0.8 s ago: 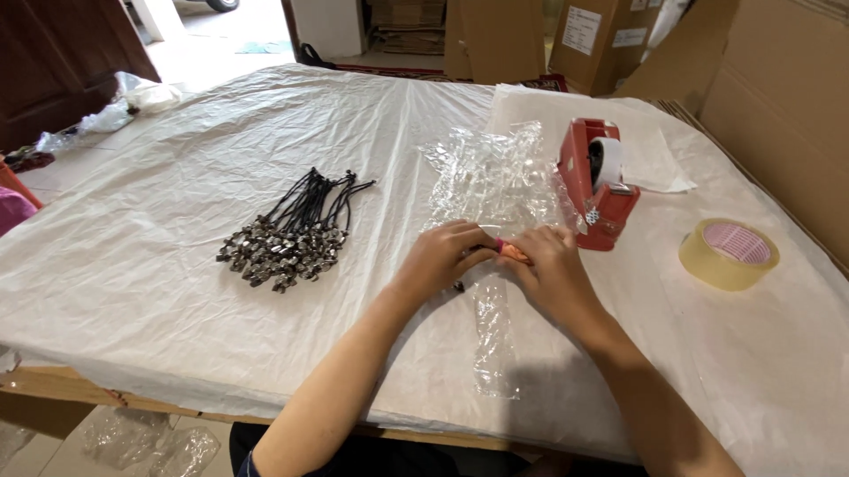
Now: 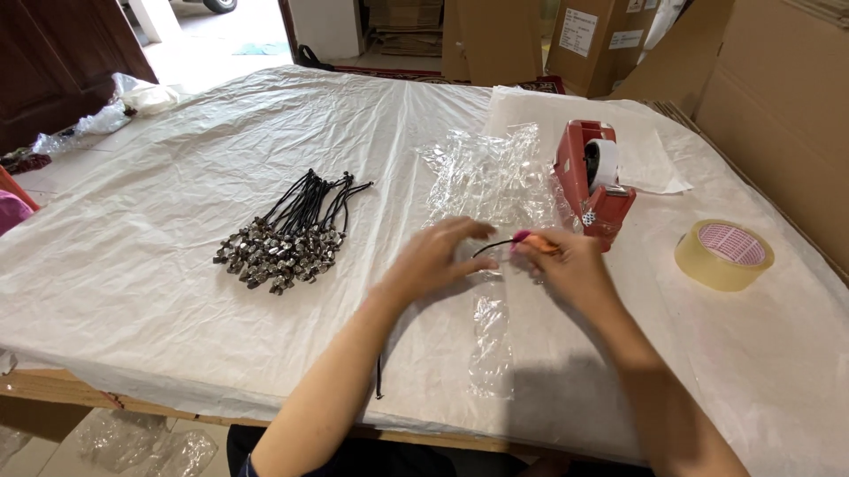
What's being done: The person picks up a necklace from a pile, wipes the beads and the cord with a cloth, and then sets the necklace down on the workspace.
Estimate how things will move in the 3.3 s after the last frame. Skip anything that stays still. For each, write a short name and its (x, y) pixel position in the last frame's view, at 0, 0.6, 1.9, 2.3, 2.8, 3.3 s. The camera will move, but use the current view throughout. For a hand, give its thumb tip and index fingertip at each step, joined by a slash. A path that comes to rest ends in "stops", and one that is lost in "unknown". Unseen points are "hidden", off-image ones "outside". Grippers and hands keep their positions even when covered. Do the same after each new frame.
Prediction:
black cord necklace with metallic beads: (480, 250) (463, 256) (464, 254) (487, 259) (501, 253) (514, 254)
pink and orange cloth: (535, 245) (544, 211) (657, 269) (657, 269) (657, 269) hidden
left hand: (496, 267)/(492, 237) (480, 238)/(487, 229) (478, 229)/(488, 226) (507, 257)/(505, 225) (515, 252)/(514, 247) (513, 259)/(513, 258)
right hand: (522, 248)/(520, 238) (539, 225)/(537, 222) (574, 215)/(574, 201) (536, 228)/(533, 222) (543, 223)/(542, 221) (638, 194)/(640, 181)

